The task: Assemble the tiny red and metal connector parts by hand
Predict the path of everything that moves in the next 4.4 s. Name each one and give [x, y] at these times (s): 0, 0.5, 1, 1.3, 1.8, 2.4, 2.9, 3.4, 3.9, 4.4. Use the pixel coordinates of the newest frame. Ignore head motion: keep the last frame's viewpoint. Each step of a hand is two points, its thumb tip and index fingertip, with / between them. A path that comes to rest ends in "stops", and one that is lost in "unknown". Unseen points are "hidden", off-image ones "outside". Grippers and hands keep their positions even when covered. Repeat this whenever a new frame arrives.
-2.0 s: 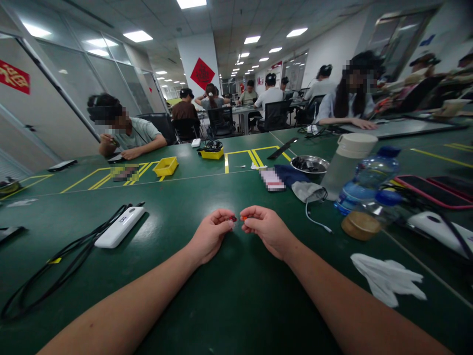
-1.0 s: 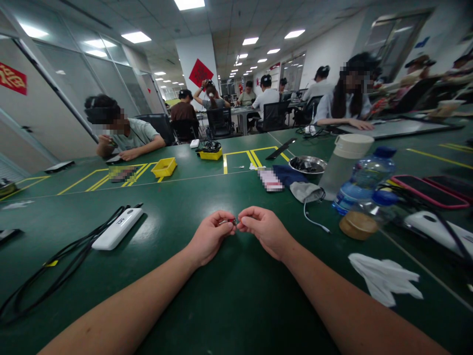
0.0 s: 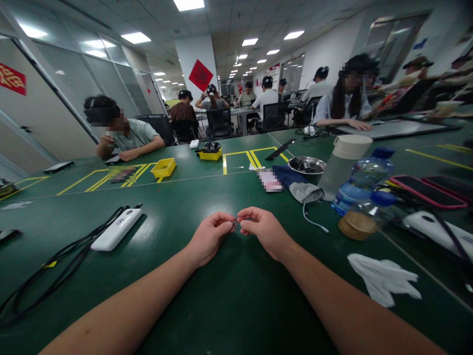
tiny orange-red plastic cap: [239, 221] [240, 222] [240, 221] [241, 228] [242, 226] [239, 225] [244, 227] [243, 229] [241, 231] hidden
right hand: [240, 225]/[238, 217] [241, 226]/[239, 217] [241, 228]/[239, 220] [242, 228]/[240, 224] [244, 226]/[241, 224] [238, 228]/[237, 226] [240, 230]/[239, 231] unknown

